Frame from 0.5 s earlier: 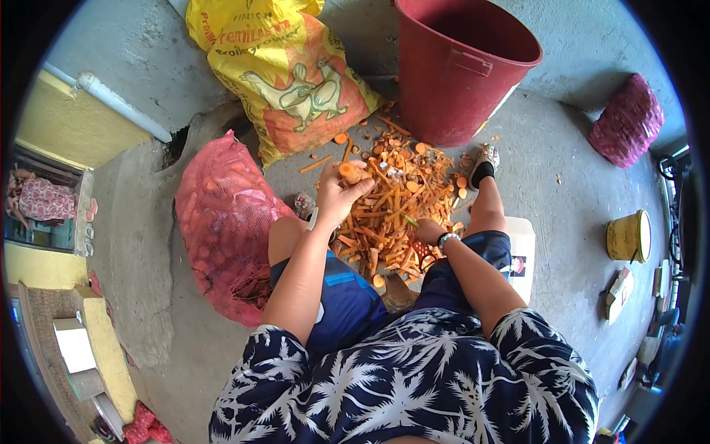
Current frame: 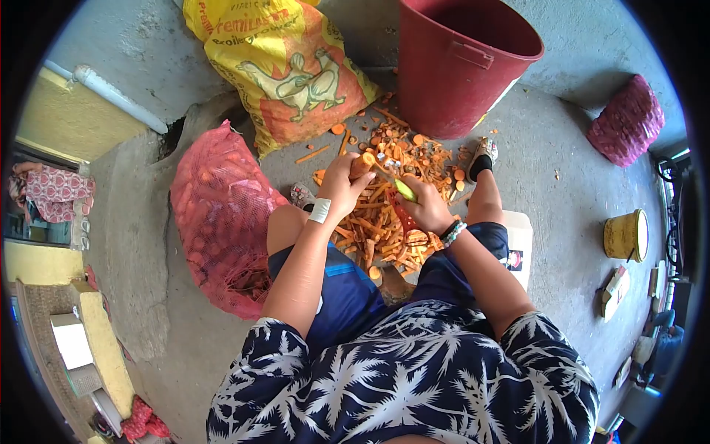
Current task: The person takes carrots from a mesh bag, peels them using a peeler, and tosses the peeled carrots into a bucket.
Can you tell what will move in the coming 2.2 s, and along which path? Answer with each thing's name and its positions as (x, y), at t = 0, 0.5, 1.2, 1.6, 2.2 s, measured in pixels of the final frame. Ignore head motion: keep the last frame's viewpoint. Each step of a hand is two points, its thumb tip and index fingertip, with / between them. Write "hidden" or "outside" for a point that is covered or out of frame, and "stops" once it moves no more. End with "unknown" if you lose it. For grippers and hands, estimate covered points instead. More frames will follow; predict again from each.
orange carrot: (362, 165) (383, 191) (368, 175) (367, 166) (364, 174)
knife with green handle: (399, 184) (424, 149) (379, 214) (399, 188) (416, 189)
left hand: (370, 175)/(360, 162) (389, 198)/(384, 186) (378, 184)/(374, 168) (379, 186)/(367, 169) (376, 189)/(370, 171)
right hand: (401, 198)/(402, 190) (424, 168)/(425, 163) (407, 218)/(383, 169) (415, 199)/(412, 182) (425, 203)/(431, 204)

